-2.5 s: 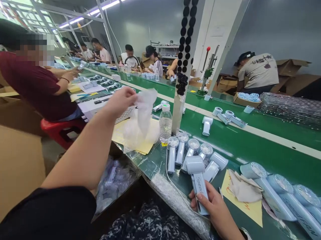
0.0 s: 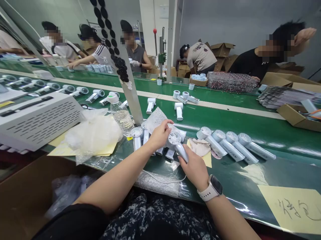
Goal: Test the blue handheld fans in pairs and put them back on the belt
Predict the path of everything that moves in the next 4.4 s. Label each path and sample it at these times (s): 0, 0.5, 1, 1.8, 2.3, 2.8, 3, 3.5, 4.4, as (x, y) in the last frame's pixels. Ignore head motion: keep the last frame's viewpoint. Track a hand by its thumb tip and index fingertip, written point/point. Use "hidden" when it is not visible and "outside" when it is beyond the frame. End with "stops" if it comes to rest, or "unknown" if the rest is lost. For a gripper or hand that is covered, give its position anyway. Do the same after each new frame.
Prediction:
translucent plastic bag: (156, 121) (161, 138) (55, 200) hidden hidden hidden hidden hidden hidden
light blue handheld fan: (179, 145) (160, 149) (53, 203) hidden hidden hidden hidden hidden hidden
light blue handheld fan: (179, 110) (179, 110) (181, 112) (162, 139) (148, 145) (147, 151) (147, 151) (142, 150) (148, 146)
white charging cable: (166, 182) (166, 182) (166, 182) (166, 182) (176, 184) stops
left hand: (170, 130)/(175, 125) (151, 136)/(156, 117) (30, 160)/(22, 152) (156, 141)/(166, 134) (139, 135)/(158, 133) (141, 133)/(155, 150) (139, 133)/(154, 150) (152, 141)/(156, 141) (145, 137)/(154, 140)
right hand: (179, 156)/(179, 145) (181, 152)/(163, 161) (177, 116)/(179, 114) (174, 159)/(179, 138) (183, 159)/(183, 159) stops

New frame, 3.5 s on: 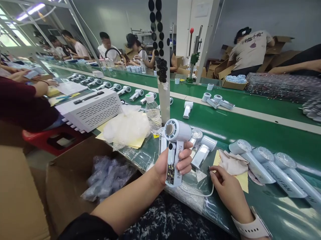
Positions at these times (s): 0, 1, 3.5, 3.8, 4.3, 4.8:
light blue handheld fan: (203, 152) (203, 152) (203, 152) (203, 152) (208, 145) (158, 159)
light blue handheld fan: (188, 109) (188, 109) (188, 109) (188, 109) (188, 109) (200, 106)
white charging cable: (196, 194) (195, 194) (187, 191) stops
left hand: (185, 144)/(190, 146) (175, 138)/(185, 144) unknown
right hand: (210, 173)/(208, 172) (210, 171)/(209, 172) (212, 152)/(208, 159) (196, 122)/(197, 119) (202, 120)/(203, 116) (190, 119)/(192, 116)

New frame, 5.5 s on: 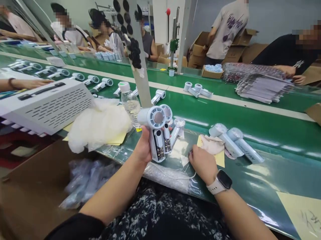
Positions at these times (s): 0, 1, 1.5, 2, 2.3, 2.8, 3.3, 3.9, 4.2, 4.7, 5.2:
light blue handheld fan: (156, 133) (147, 139) (148, 143) (161, 144) (166, 144) (175, 151) (173, 148) (174, 150) (177, 153) (182, 162) (178, 159)
light blue handheld fan: (167, 130) (169, 132) (170, 135) (200, 149) (206, 152) (200, 155) (201, 161) (201, 160) (204, 160) (206, 168) (212, 175)
white charging cable: (178, 178) (163, 194) (157, 198) (170, 178) (170, 178) hidden hidden hidden hidden hidden hidden
left hand: (144, 125)/(164, 126) (129, 126)/(157, 140) (126, 133)/(158, 144) (166, 148)/(167, 140) (176, 162)/(176, 142) (182, 168)/(183, 151) (180, 156)/(178, 147) (180, 155)/(179, 149) (185, 160)/(181, 151) (179, 155)/(178, 153) (183, 165)/(187, 159)
right hand: (191, 152)/(191, 155) (167, 172)/(169, 182) (171, 168)/(170, 181) (190, 170)/(188, 153) (200, 164)/(198, 154) (195, 166)/(194, 157) (199, 164)/(194, 167) (202, 161)/(197, 165) (207, 163)/(200, 165) (211, 165)/(196, 160) (218, 164)/(202, 168)

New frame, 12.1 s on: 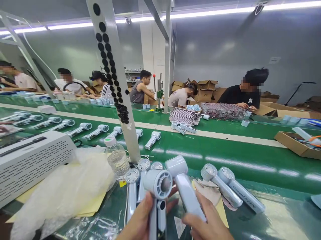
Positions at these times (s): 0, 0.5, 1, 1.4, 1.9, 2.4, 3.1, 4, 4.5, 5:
light blue handheld fan: (157, 202) (168, 206) (153, 217) (144, 209) (153, 209) (144, 212) (179, 232) (176, 215) (169, 209) (171, 208)
light blue handheld fan: hidden (183, 194) (172, 200) (164, 194) (168, 191) (165, 197) (202, 200) (205, 225) (207, 232) (210, 230)
white charging cable: (186, 216) (186, 216) (186, 216) outside outside outside hidden hidden outside outside
left hand: (148, 187)/(166, 186) (152, 185)/(177, 191) (131, 203)/(161, 205) (120, 201)/(153, 198) (129, 205)/(161, 204) (121, 203)/(154, 209) outside/(180, 199) (186, 238)/(187, 208) (180, 218)/(178, 201) (180, 218)/(179, 200)

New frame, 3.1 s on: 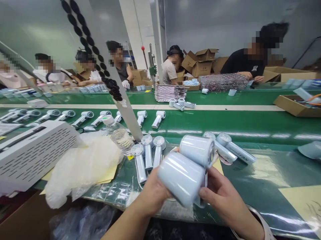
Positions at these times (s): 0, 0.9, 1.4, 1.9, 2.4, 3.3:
light blue handheld fan: (180, 180) (176, 170) (171, 168) (172, 167) (174, 167) (181, 171)
light blue handheld fan: (199, 158) (203, 175) (204, 180) (206, 178) (209, 177) (210, 178)
left hand: (173, 184)/(179, 158) (184, 182)/(186, 164) (179, 172)/(178, 162) (180, 172)/(179, 160) (178, 169)/(179, 160) (183, 179)/(183, 165)
right hand: (196, 186)/(190, 162) (201, 182)/(195, 162) (203, 180)/(195, 174) (204, 178)/(196, 173) (205, 175)/(198, 172) (215, 170)/(201, 174)

